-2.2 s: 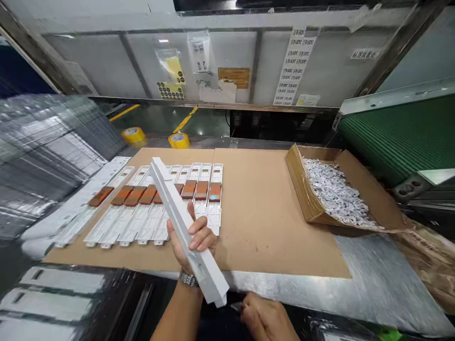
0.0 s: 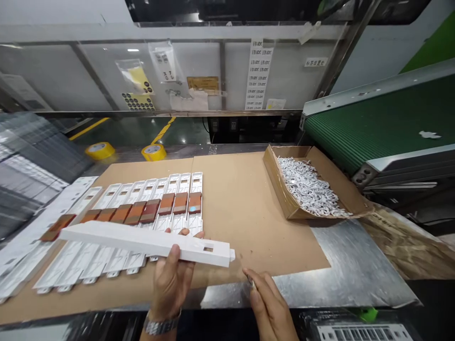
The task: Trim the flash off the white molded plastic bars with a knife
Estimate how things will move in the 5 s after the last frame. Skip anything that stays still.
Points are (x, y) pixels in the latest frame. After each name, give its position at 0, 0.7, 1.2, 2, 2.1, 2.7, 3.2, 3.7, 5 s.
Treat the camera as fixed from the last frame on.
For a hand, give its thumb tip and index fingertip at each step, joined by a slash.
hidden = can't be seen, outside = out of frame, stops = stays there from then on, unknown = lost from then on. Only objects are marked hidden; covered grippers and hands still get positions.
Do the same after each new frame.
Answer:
white molded plastic bar: (148, 242) (139, 246) (139, 246) (140, 247) (154, 248) (225, 276) (179, 249) (185, 238) (189, 238)
trimming knife: (252, 282) (242, 277) (242, 277) (243, 277) (252, 269) (292, 246) (250, 299) hidden (232, 300)
right hand: (255, 293)/(243, 271) (244, 287)/(240, 266) (246, 289)/(242, 267) (248, 287)/(244, 265) (254, 280)/(250, 257) (276, 252)/(273, 234) (240, 309)/(235, 273) unknown

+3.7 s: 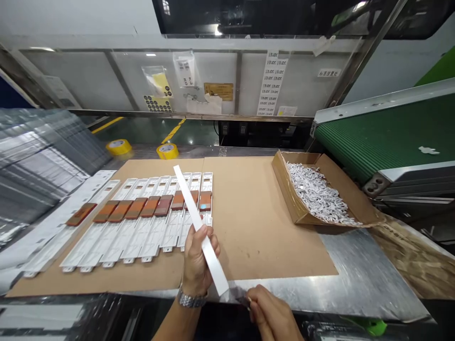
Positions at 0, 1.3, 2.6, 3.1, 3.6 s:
white molded plastic bar: (201, 230) (204, 231) (207, 229) (192, 218) (179, 219)
trimming knife: hidden (242, 293) (244, 293) (252, 285) (260, 277)
left hand: (208, 224)/(204, 230) (213, 225)/(207, 226) (216, 225)/(210, 222) (204, 225)/(199, 216) (205, 232)/(185, 216)

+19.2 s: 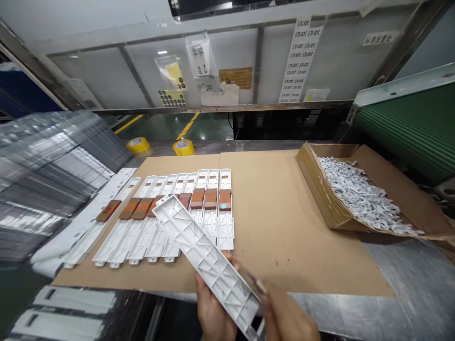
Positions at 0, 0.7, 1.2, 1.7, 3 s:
white molded plastic bar: (210, 268) (154, 270) (132, 276) (69, 252) (111, 226)
trimming knife: (260, 286) (269, 247) hidden hidden hidden
orange-brown block: (129, 208) (129, 208) (129, 208) (127, 214) (101, 228)
left hand: (202, 267)/(225, 254) (142, 282)/(156, 256) unknown
right hand: (266, 298)/(258, 286) (220, 283)/(214, 245) (150, 253)/(134, 254) (124, 215)/(127, 197) (119, 236)/(88, 213)

